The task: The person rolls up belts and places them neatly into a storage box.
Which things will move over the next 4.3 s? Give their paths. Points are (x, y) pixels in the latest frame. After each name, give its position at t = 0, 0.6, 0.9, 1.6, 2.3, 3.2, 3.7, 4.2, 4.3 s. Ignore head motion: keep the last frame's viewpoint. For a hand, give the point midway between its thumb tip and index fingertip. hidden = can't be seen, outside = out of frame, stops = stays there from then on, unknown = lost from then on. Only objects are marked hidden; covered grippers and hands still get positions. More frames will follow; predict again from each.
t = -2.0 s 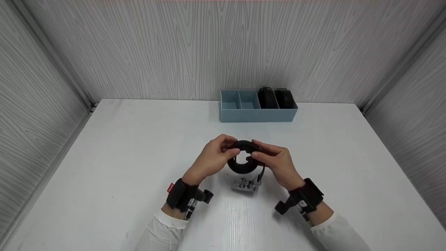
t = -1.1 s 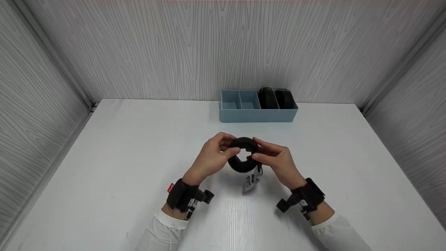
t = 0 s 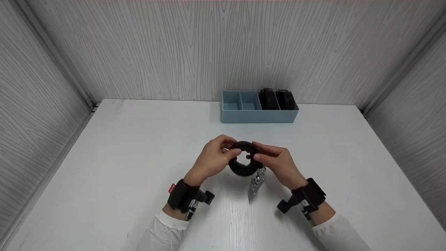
black belt with silver buckle: (245, 160) (248, 164) (245, 170) (248, 151) (253, 158) (247, 155) (245, 158) stops
left hand: (236, 143) (240, 149) (242, 155) (242, 141) (242, 145) (239, 142) stops
right hand: (251, 146) (253, 151) (251, 156) (253, 141) (255, 140) (256, 139) (252, 140) stops

